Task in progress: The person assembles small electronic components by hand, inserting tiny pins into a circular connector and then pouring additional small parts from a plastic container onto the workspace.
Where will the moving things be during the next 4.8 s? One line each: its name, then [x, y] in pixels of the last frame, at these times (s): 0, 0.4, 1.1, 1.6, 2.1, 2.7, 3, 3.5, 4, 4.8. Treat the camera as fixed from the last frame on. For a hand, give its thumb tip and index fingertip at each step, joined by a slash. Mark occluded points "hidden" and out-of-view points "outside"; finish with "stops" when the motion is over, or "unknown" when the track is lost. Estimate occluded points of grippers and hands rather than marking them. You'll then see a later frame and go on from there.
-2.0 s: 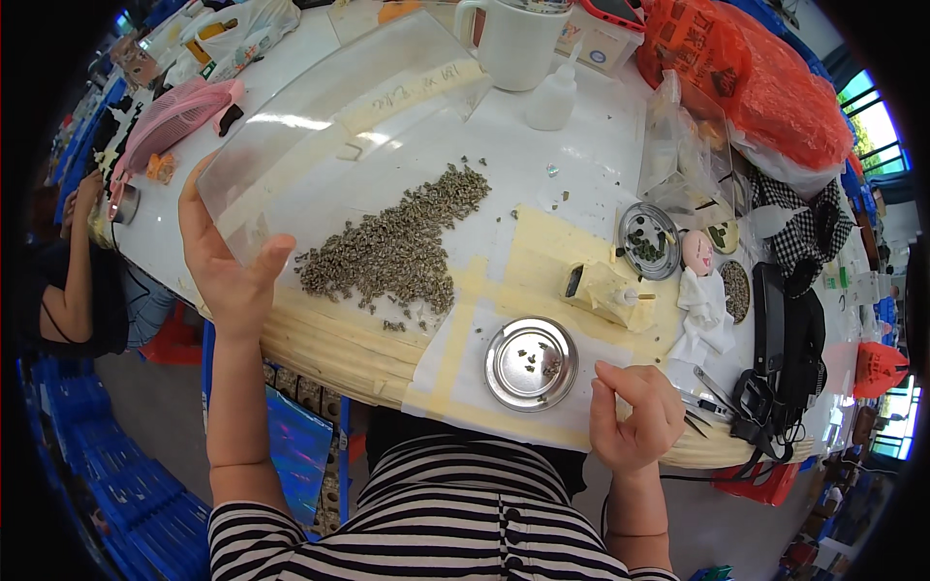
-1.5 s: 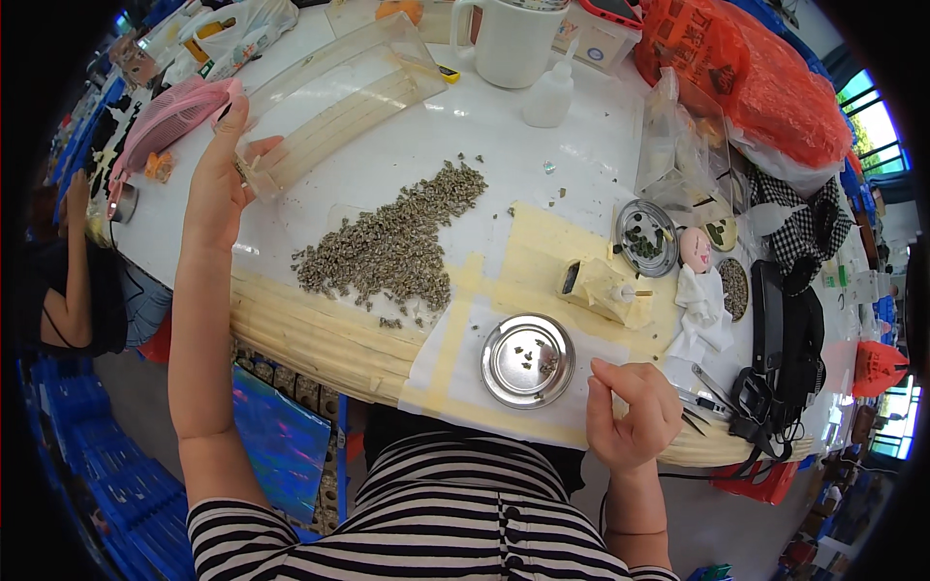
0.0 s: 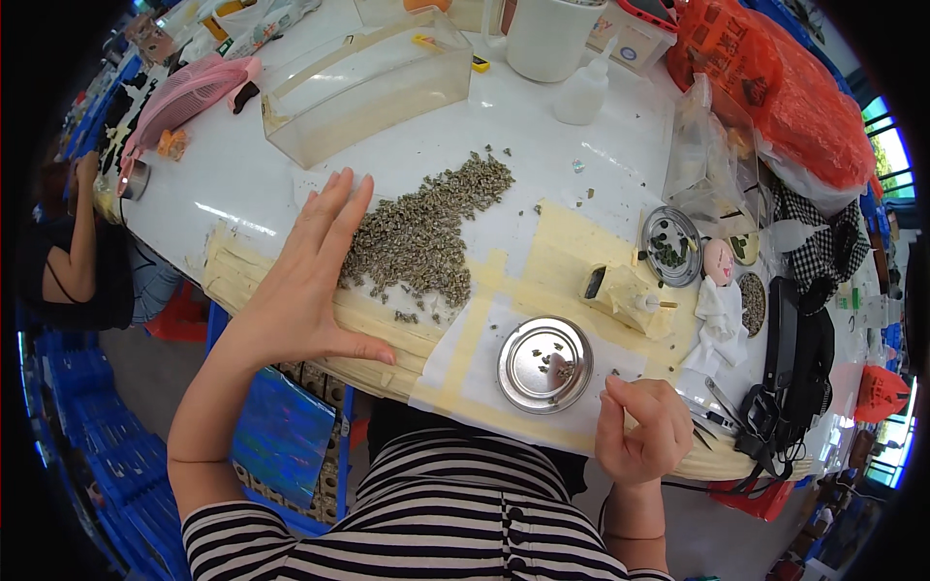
pile of small metal parts: [417, 235] [451, 218] [437, 218] stops
tiny metal part: hidden hidden [350, 288] [378, 281] [398, 274] [604, 356] [600, 354] [597, 356] [597, 346] hidden
left hand: [394, 359]/[367, 179] [469, 274]/[475, 152] [340, 296]/[338, 273] [369, 292]/[365, 276] [389, 279]/[385, 267] [585, 370]/[590, 356] [582, 367]/[602, 340] [577, 362]/[597, 341] [574, 352]/[592, 333] [536, 205]/[536, 196]
right hand: [603, 386]/[613, 376] [608, 382]/[617, 371] [606, 382]/[612, 372] [605, 378]/[612, 368] [605, 378]/[613, 369] [609, 357]/[605, 351] [602, 362]/[601, 360] [600, 357]/[598, 353] [600, 359]/[607, 345] [587, 361]/[594, 346]

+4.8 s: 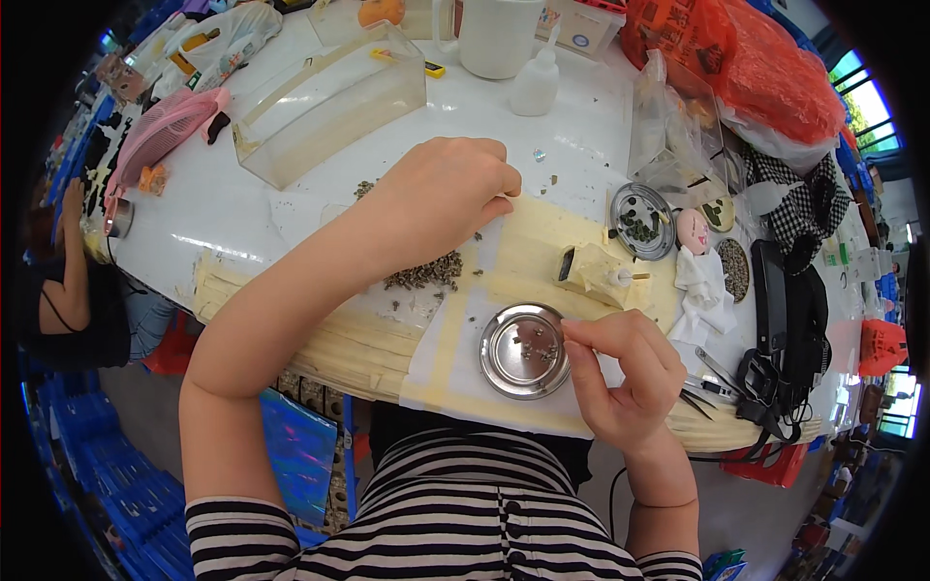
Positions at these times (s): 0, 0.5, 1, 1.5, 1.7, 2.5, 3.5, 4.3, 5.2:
tiny metal part: [510, 199] [564, 278] [579, 328] [578, 324] [578, 327] [570, 328] [576, 324] stops
left hand: [503, 199]/[502, 191] [548, 285]/[562, 267] [554, 339]/[576, 318] [553, 332]/[576, 311] [555, 331]/[579, 314] [543, 329]/[566, 316] [557, 334]/[564, 323] [552, 325]/[573, 307] [548, 325]/[567, 309]
right hand: [568, 343]/[571, 327] [578, 333]/[579, 316] [579, 336]/[566, 325] [577, 333]/[575, 326] [578, 334]/[570, 325] [572, 337]/[565, 325] [577, 330]/[592, 323] [575, 324]/[581, 314] [582, 330]/[581, 316]

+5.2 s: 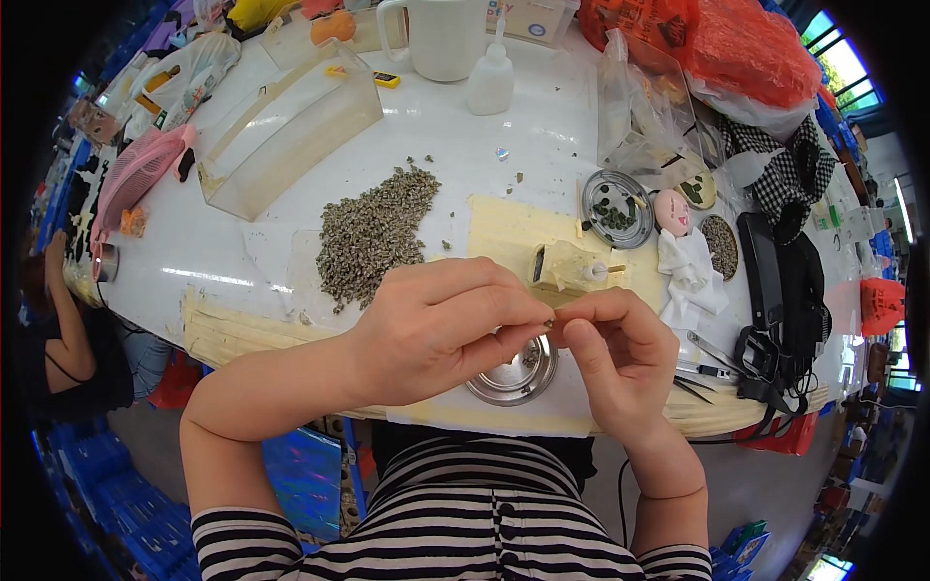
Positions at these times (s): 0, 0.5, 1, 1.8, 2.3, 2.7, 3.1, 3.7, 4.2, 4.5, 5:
tiny metal part: [549, 322] [550, 315] [555, 343] [555, 347] hidden hidden hidden hidden hidden hidden hidden
tiny metal part: hidden hidden hidden hidden hidden hidden [443, 146] [547, 320] [555, 341] [554, 330] [554, 328]
left hand: [524, 329]/[539, 311] [521, 318]/[544, 301] [523, 349]/[549, 330] [528, 354]/[544, 338] [485, 289]/[497, 280] [425, 152]/[418, 144] [433, 149]/[433, 141] [521, 315]/[528, 295] [532, 354]/[547, 328] [527, 343]/[544, 321] [525, 336]/[540, 319]
right hand: [560, 331]/[558, 316] [564, 331]/[549, 311] [555, 347]/[549, 330] [554, 347]/[554, 338] [579, 339]/[580, 343] [568, 344]/[570, 348] [566, 344]/[567, 347] [556, 332]/[538, 322] [558, 343]/[542, 331] [560, 334]/[545, 327] [558, 333]/[540, 324]

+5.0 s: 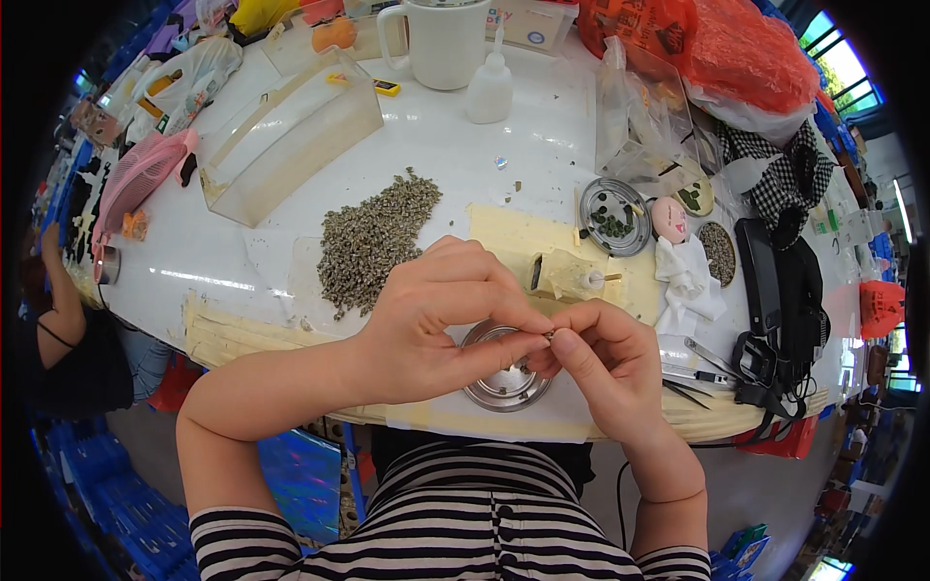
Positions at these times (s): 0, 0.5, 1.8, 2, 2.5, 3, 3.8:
tiny metal part: [551, 336] [549, 336] [554, 351] [542, 360] hidden hidden hidden
left hand: [522, 343]/[536, 327] [521, 338]/[536, 326] [529, 357]/[542, 343] [517, 370]/[530, 357] [397, 179]/[398, 170] [398, 193]/[400, 187] [402, 197]/[405, 191]
right hand: [555, 340]/[537, 331] [555, 343]/[545, 332] [555, 351]/[545, 341] [569, 343]/[557, 334] [570, 344]/[559, 341] [569, 347]/[557, 344] [563, 350]/[551, 344]

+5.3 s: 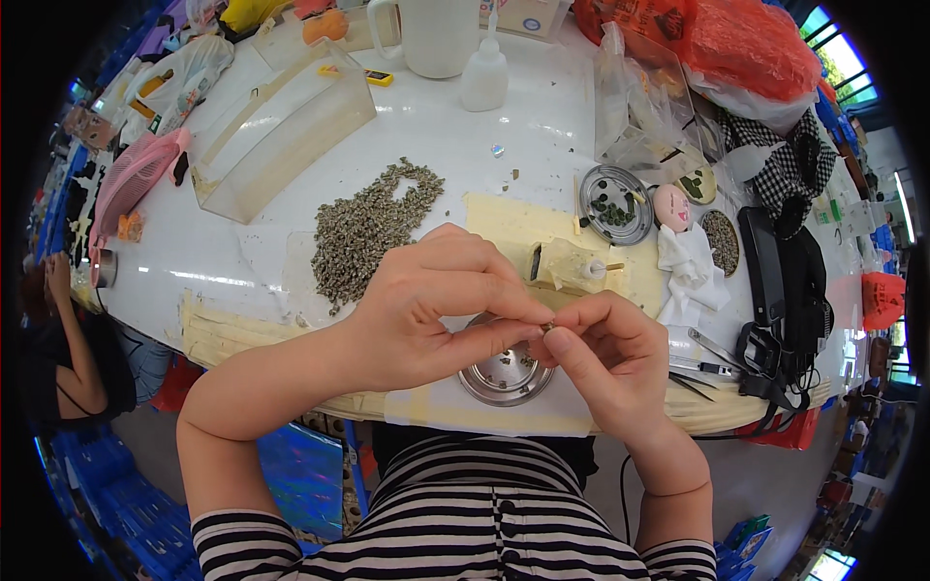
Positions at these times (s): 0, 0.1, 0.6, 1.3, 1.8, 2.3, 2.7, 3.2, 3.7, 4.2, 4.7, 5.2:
left hand: [517, 334]/[542, 316] [518, 333]/[542, 316] [518, 333]/[540, 318] [518, 344]/[542, 329] [517, 347]/[528, 334] [512, 327]/[520, 314] [510, 325]/[521, 309] [517, 344]/[531, 332] [524, 341]/[535, 326] [519, 330]/[531, 314] [519, 337]/[533, 323] [441, 231]/[450, 219]
right hand: [549, 339]/[544, 324] [546, 340]/[545, 323] [545, 337]/[541, 324] [549, 339]/[533, 327] [547, 344]/[528, 330] [555, 338]/[541, 314] [550, 340]/[537, 305] [550, 344]/[537, 328] [555, 336]/[542, 329] [551, 338]/[533, 318] [550, 340]/[542, 320] [572, 331]/[559, 319]

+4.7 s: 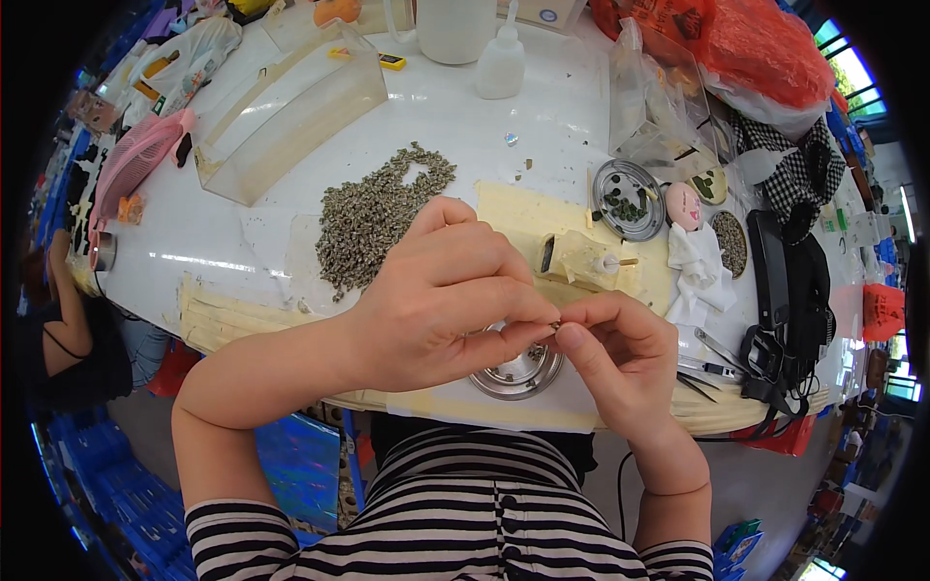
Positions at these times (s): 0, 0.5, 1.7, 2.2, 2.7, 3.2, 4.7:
tiny metal part: hidden hidden [465, 147] [556, 325] stops
left hand: [529, 330]/[545, 316] [452, 218]/[463, 206] [446, 159]/[448, 149] [529, 333]/[557, 307] [525, 331]/[578, 310] [525, 331]/[552, 315] [525, 320]/[543, 310]
right hand: [560, 334]/[553, 313] [583, 326]/[570, 313] [577, 324]/[563, 311] [559, 328]/[546, 316] stops

